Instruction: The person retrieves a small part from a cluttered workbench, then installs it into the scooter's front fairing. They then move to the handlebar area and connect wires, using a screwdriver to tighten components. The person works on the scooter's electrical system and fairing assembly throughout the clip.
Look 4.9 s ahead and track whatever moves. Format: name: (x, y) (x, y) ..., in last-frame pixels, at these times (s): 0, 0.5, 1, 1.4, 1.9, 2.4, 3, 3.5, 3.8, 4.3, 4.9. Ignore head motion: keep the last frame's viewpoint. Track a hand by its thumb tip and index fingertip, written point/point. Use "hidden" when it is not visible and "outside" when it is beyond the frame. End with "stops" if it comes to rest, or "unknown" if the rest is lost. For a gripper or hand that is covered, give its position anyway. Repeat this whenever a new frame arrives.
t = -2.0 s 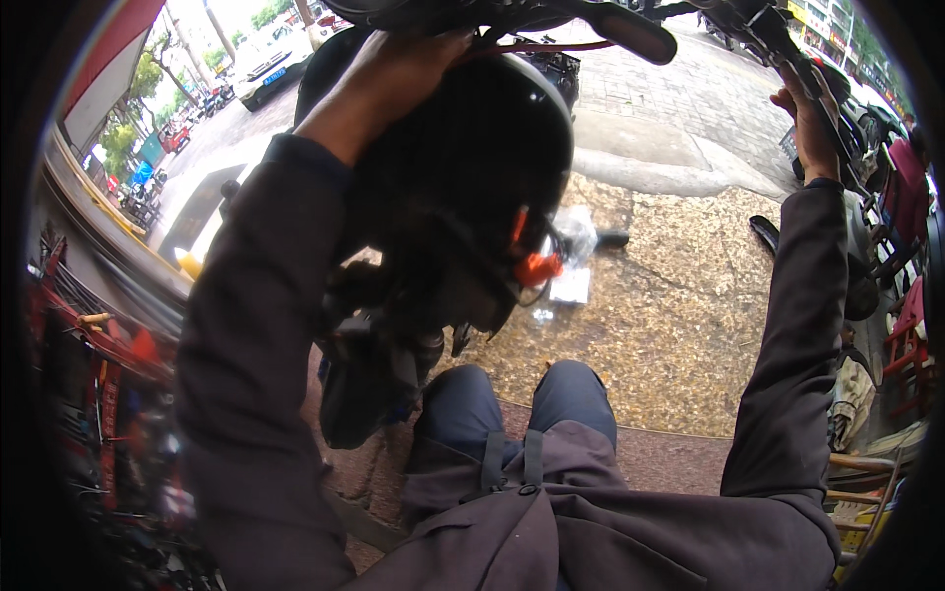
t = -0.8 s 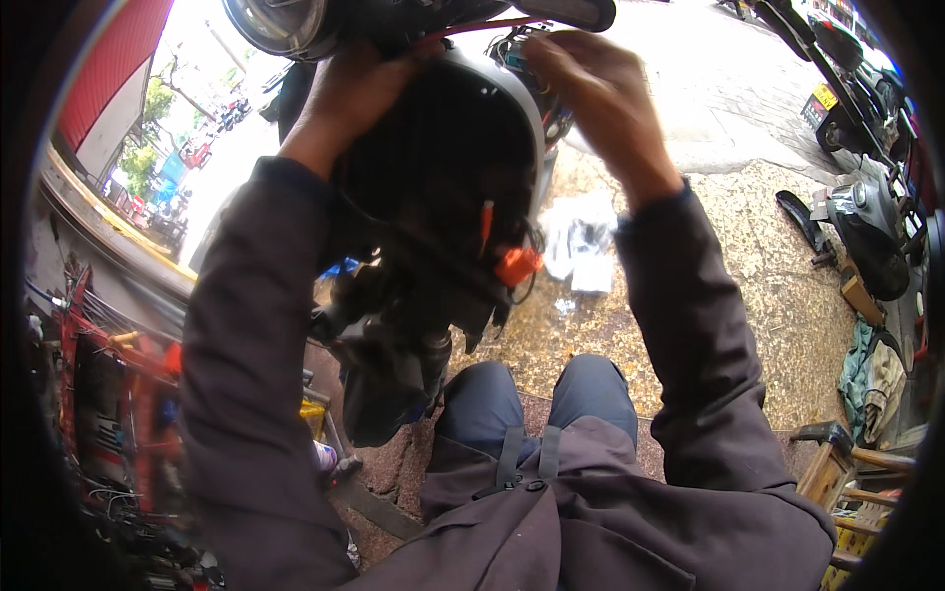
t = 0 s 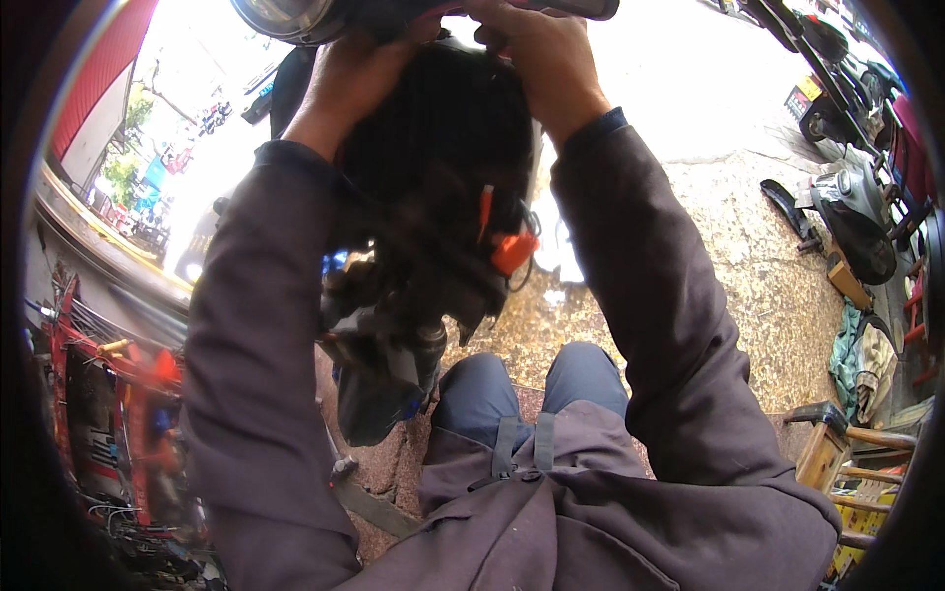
red cable: (447, 12) (429, 14) (439, 21) (370, 54) (296, 103) hidden hidden hidden hidden hidden hidden
left hand: (430, 34)/(415, 22) (432, 42)/(427, 36) (448, 38)/(430, 10) (450, 83)/(437, 61) (319, 184)/(289, 152) (186, 546)/(192, 540) unknown
right hand: outside/(469, 6) (460, 9)/(459, 0) (473, 24)/(483, 32) (513, 85)/(518, 86) (575, 323)/(582, 340) (359, 437)/(377, 447) (241, 574)/(248, 569) unknown

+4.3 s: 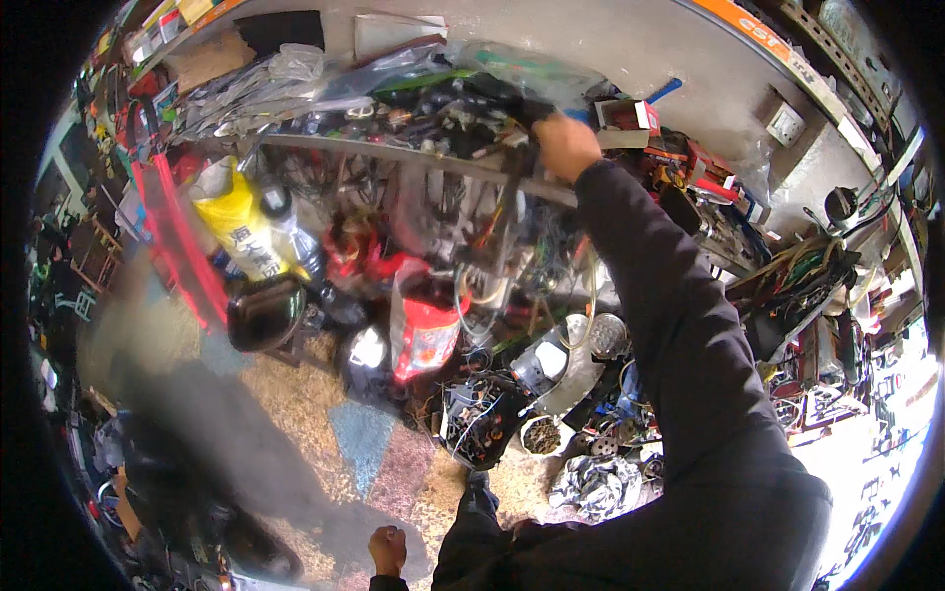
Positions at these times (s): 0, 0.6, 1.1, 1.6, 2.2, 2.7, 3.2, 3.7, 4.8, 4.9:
left hand: (399, 533)/(396, 532) (625, 459)/(628, 445) outside outside (821, 572)/(820, 569) (817, 574)/(817, 574) (814, 574)/(812, 575) (811, 581)/(814, 579) stops
right hand: (547, 148)/(542, 138) (670, 485)/(668, 480) outside outside outside outside outside (805, 587)/(806, 585) stops

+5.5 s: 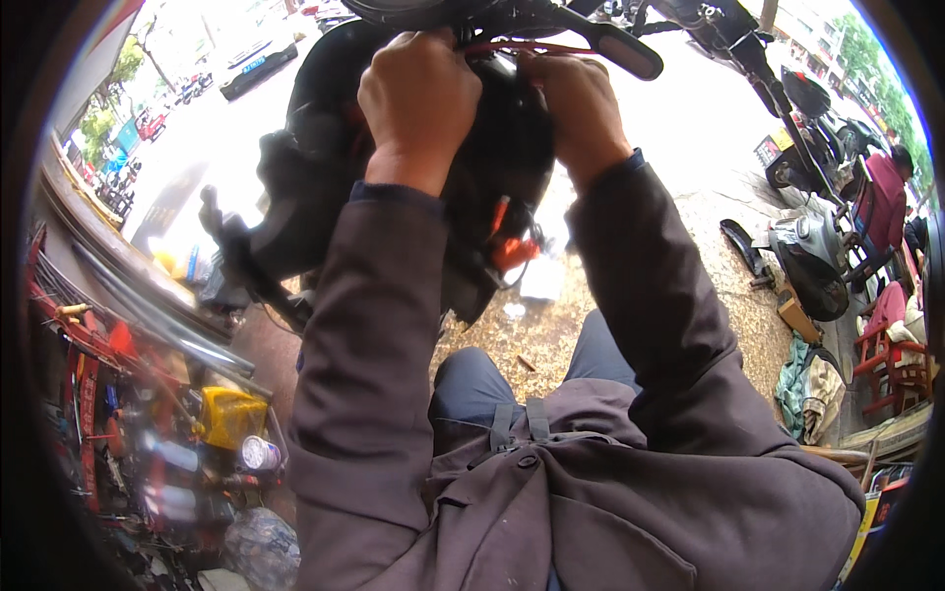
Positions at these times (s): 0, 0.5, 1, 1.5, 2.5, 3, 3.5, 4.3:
red cable: (514, 46) (546, 50) (579, 57) (578, 56) (575, 57) (575, 57) (577, 58) (499, 52)
left hand: (452, 50)/(449, 47) (414, 49)/(423, 39) (403, 45)/(408, 45) (387, 46)/(395, 43) (395, 44)/(401, 47) (407, 47)/(410, 43) (425, 64)/(436, 51) (437, 76)/(412, 51)
right hand: (521, 68)/(516, 66) (456, 60)/(465, 64) (439, 70)/(448, 48) (452, 70)/(436, 49) (445, 62)/(430, 40) (436, 64)/(428, 44) (447, 77)/(445, 51) (515, 62)/(512, 48)

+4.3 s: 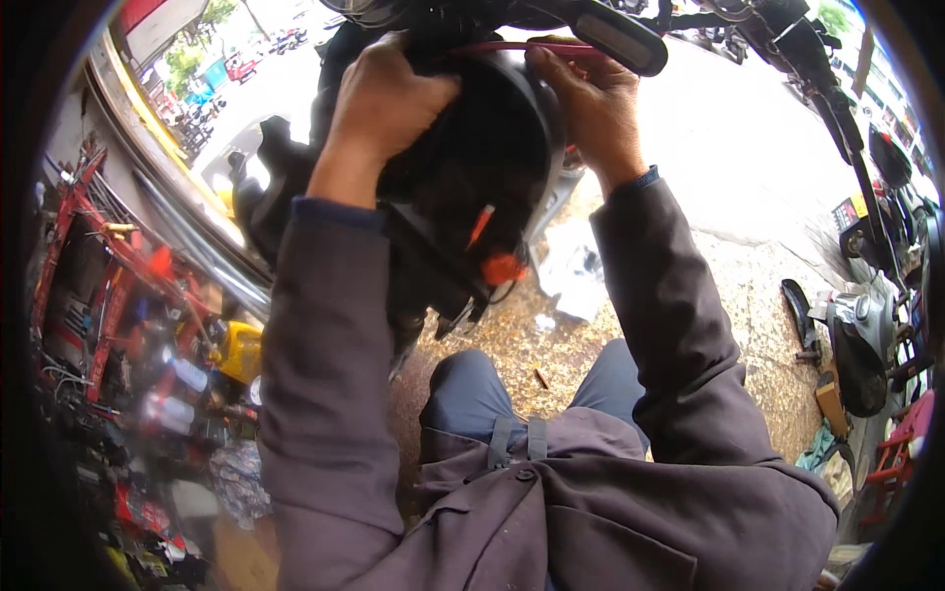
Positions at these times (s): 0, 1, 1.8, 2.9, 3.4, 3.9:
red cable: (517, 46) hidden (473, 30) hidden (465, 24) (451, 29)
left hand: (447, 69)/(430, 41) (462, 29)/(431, 22) (421, 84)/(404, 72) (393, 59)/(379, 59) (370, 80)/(367, 48) (389, 26)/(408, 38)
right hand: (528, 57)/(529, 42) (516, 46)/(517, 10) (490, 54)/(493, 35) (499, 43)/(492, 20) (486, 44)/(474, 27) (500, 38)/(472, 25)

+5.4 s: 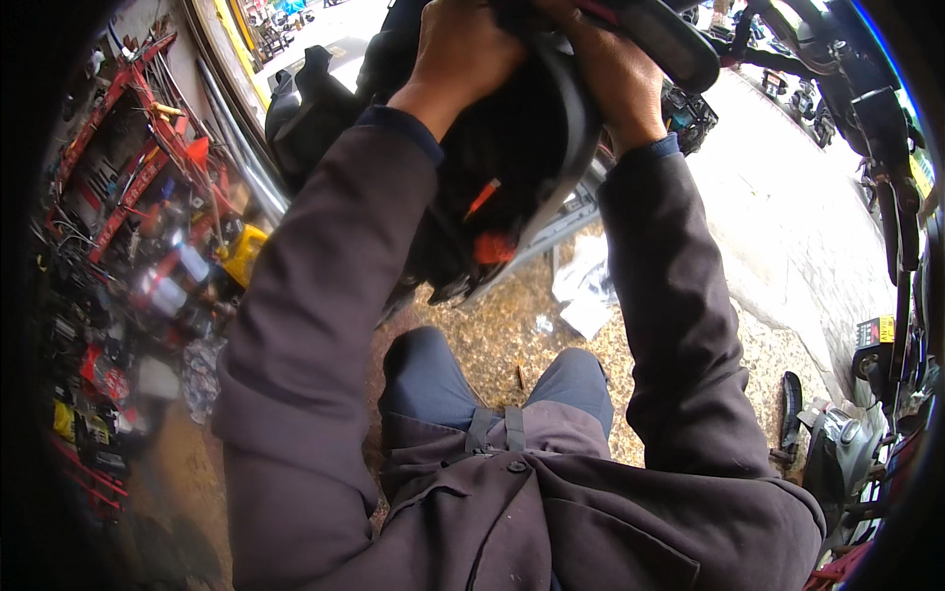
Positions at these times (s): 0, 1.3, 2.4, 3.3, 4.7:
red cable: (591, 10) (565, 6) hidden hidden (674, 58)
left hand: (537, 11)/outside (487, 25)/(512, 10) (499, 13)/outside (480, 8)/outside (497, 30)/(500, 15)
right hand: (551, 6)/outside (602, 23)/(589, 1) (610, 31)/(591, 27) (537, 57)/(536, 11) (465, 40)/(468, 20)

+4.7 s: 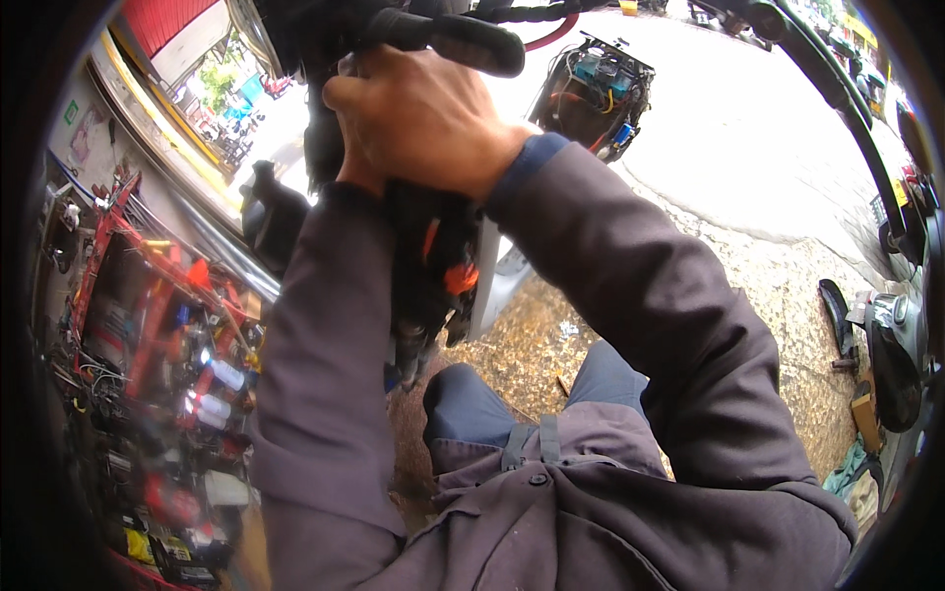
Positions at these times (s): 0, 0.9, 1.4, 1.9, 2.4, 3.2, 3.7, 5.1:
red cable: (549, 37) (576, 29) (410, 65) (403, 66) (403, 69) hidden hidden (426, 62)
left hand: (397, 86)/(395, 71) (408, 58)/(387, 53) (388, 91)/(382, 66) (377, 102)/(369, 77) (375, 95)/(369, 78) (347, 124)/(358, 91) (391, 117)/(387, 90) (403, 96)/(387, 76)
right hand: (357, 115)/(353, 97) (411, 77)/(403, 67) (440, 64)/(419, 62) (436, 68)/(412, 60) (423, 69)/(400, 62) (437, 65)/(428, 61) (432, 65)/(425, 58) (462, 76)/(447, 69)

